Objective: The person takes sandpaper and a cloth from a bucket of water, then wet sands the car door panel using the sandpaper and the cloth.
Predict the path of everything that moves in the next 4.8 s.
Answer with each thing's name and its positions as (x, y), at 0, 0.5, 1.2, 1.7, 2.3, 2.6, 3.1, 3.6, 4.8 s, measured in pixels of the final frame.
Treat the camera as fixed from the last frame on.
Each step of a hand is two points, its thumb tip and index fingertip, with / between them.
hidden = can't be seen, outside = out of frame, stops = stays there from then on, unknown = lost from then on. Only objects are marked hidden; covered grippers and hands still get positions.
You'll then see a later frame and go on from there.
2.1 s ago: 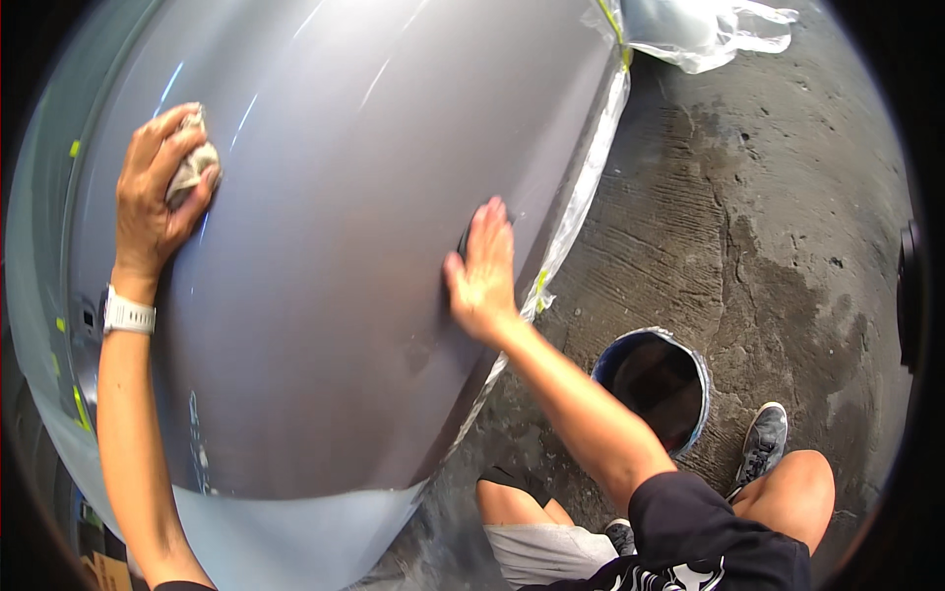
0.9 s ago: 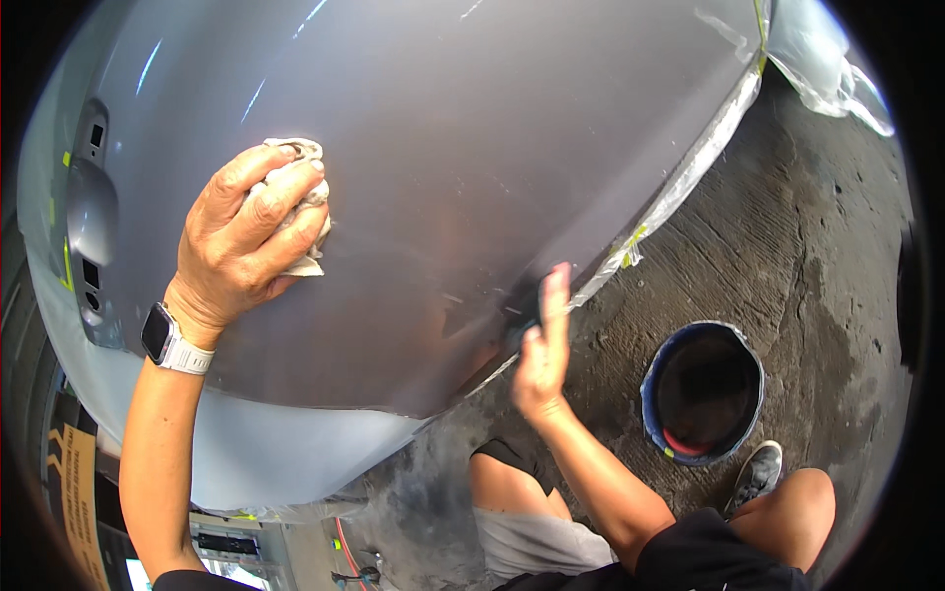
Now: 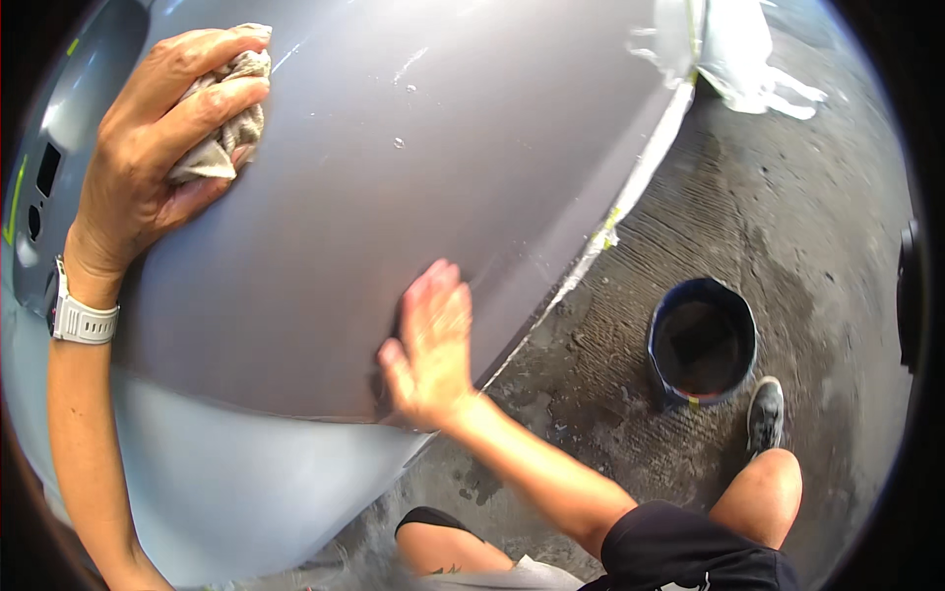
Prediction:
crumpled beige cloth: (224, 115) (247, 97) (237, 105) (234, 102) (233, 101) (237, 102) (202, 127) (175, 135) (173, 124)
black sandpaper piece: (425, 303) (497, 234) (435, 302) (439, 285) (415, 373) (512, 182) (476, 111) (339, 405) (208, 308)
left hand: (218, 136)/(249, 78) (242, 112)/(270, 60) (236, 120)/(268, 67) (235, 114)/(267, 61) (231, 114)/(266, 64) (238, 114)/(268, 61) (199, 151)/(232, 92) (180, 142)/(203, 91) (170, 126)/(197, 80)
right hand: (390, 342)/(419, 274) (461, 263)/(499, 212) (397, 344)/(418, 282) (394, 335)/(422, 277) (385, 384)/(420, 340) (447, 213)/(497, 164) (408, 136)/(468, 74) (333, 427)/(296, 390) (217, 408)/(187, 343)

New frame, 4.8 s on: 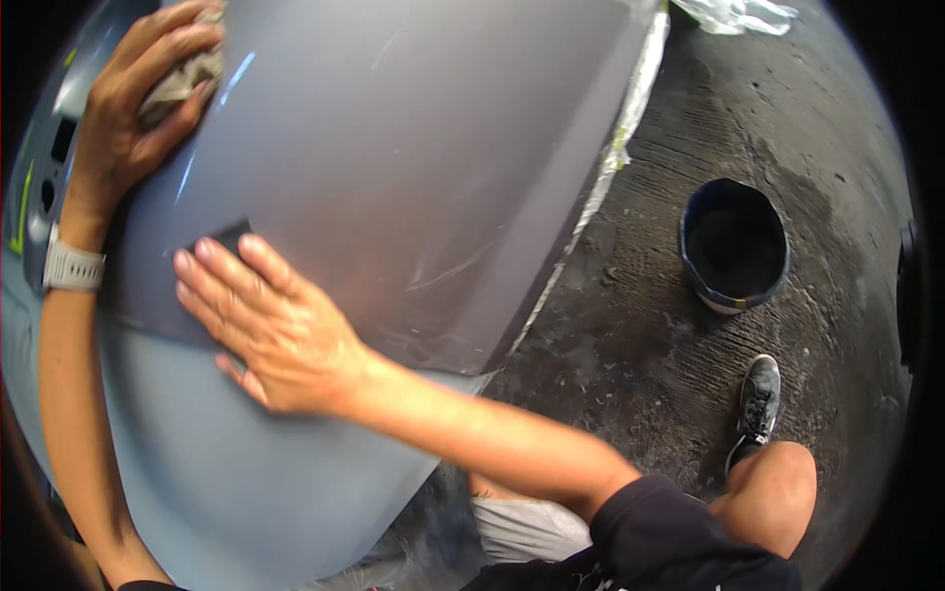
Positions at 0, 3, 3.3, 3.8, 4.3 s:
crumpled beige cloth: (187, 69) (181, 73) (180, 81) (180, 75) (135, 136)
black sandpaper piece: (227, 260) (568, 124) (443, 342) (456, 179) (405, 28)
left hand: (184, 75)/(211, 26) (165, 81)/(195, 32) (166, 85)/(197, 35) (168, 89)/(187, 46) (149, 170)/(139, 113)
right hand: (245, 371)/(206, 296) (536, 121)/(567, 100) (404, 380)/(434, 320) (396, 217)/(450, 138) (333, 56)/outside

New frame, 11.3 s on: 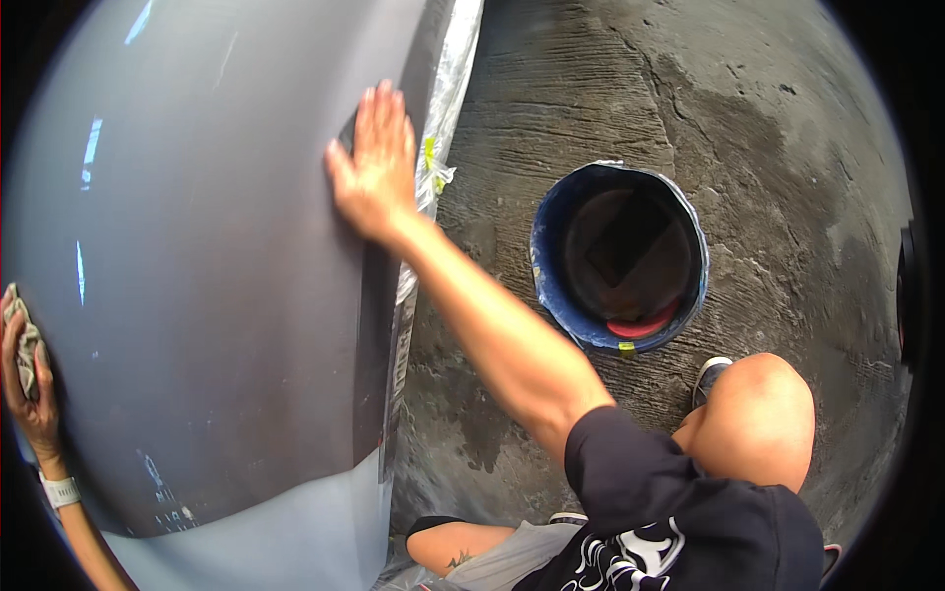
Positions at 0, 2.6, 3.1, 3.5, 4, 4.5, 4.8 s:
black sandpaper piece: (369, 134) (365, 325) (362, 363) (367, 294) (412, 71) (410, 94) (395, 145)
right hand: (329, 165)/(373, 103) (339, 355)/(370, 304) (330, 393)/(362, 342) (335, 314)/(370, 253) (386, 77)/(422, 52) (383, 98)/(420, 75) (367, 142)/(405, 104)

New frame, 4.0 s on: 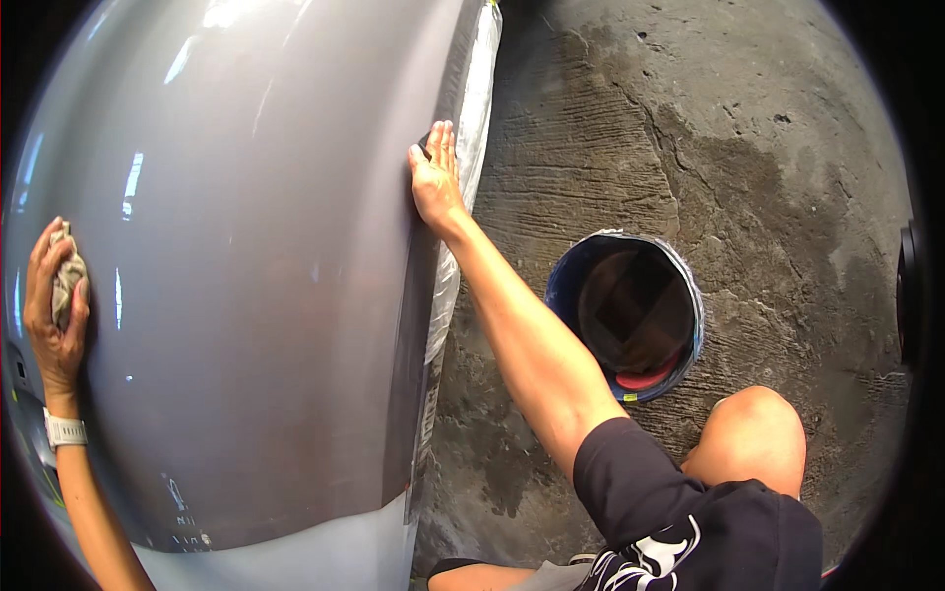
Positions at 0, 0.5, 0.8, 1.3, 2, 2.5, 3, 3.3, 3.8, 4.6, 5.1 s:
crumpled beige cloth: (66, 275) (66, 271) (64, 285) (60, 292) (63, 281) (70, 273) (73, 263) (56, 194) (59, 182) (62, 163) (63, 168)
black sandpaper piece: (433, 149) (432, 171) (421, 223) (425, 202) (383, 163) (397, 157) (333, 321) (369, 84) (281, 59) (143, 159) (265, 29)
left hand: (65, 286)/(63, 244) (65, 277)/(64, 233) (62, 291)/(61, 244) (61, 296)/(58, 250) (64, 286)/(63, 243) (70, 281)/(69, 238) (73, 270)/(70, 232) (57, 201)/(60, 164) (61, 184)/(64, 150) (63, 174)/(64, 140) (66, 165)/(65, 139)
right hand: (410, 157)/(441, 129) (408, 177)/(440, 151) (396, 221)/(428, 184) (396, 205)/(431, 171) (356, 197)/(376, 140) (369, 188)/(382, 132) (315, 352)/(308, 287) (326, 108)/(359, 64) (245, 106)/(263, 50) (135, 211)/(123, 137) (229, 68)/(252, 18)

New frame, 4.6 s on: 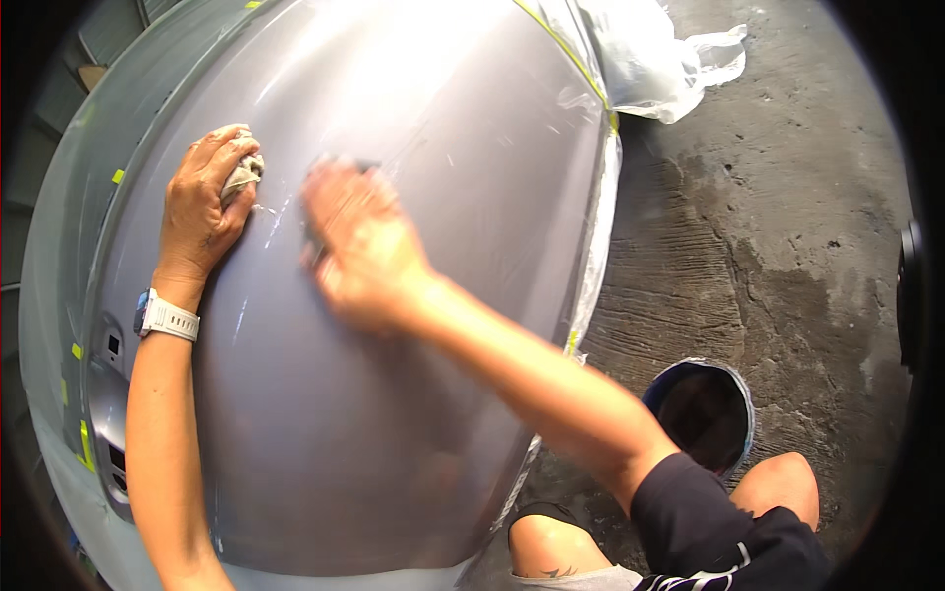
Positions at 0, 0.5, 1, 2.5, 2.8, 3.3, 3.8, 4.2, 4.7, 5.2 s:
crumpled beige cloth: (241, 167) (241, 172) (229, 169) (217, 178) (213, 177) (216, 174) (226, 171) (241, 165) (203, 216) (176, 243)
black sandpaper piece: (340, 210) (462, 132) (453, 213) (504, 353) (553, 207) (499, 410) (428, 402) (498, 156) (254, 318) (294, 169)
left hand: (239, 178)/(248, 145) (244, 171)/(248, 143) (233, 173)/(241, 145) (218, 181)/(228, 150) (217, 178)/(227, 147) (218, 175)/(228, 144) (228, 169)/(234, 139) (243, 170)/(247, 142) (206, 230)/(208, 186) (184, 254)/(175, 223)
right hand: (319, 254)/(322, 179) (427, 157)/(447, 114) (435, 261)/(442, 204) (474, 366)/(506, 310) (527, 221)/(551, 188) (474, 435)/(487, 384) (416, 416)/(415, 359) (464, 162)/(491, 127) (275, 365)/(236, 311) (305, 208)/(277, 153)

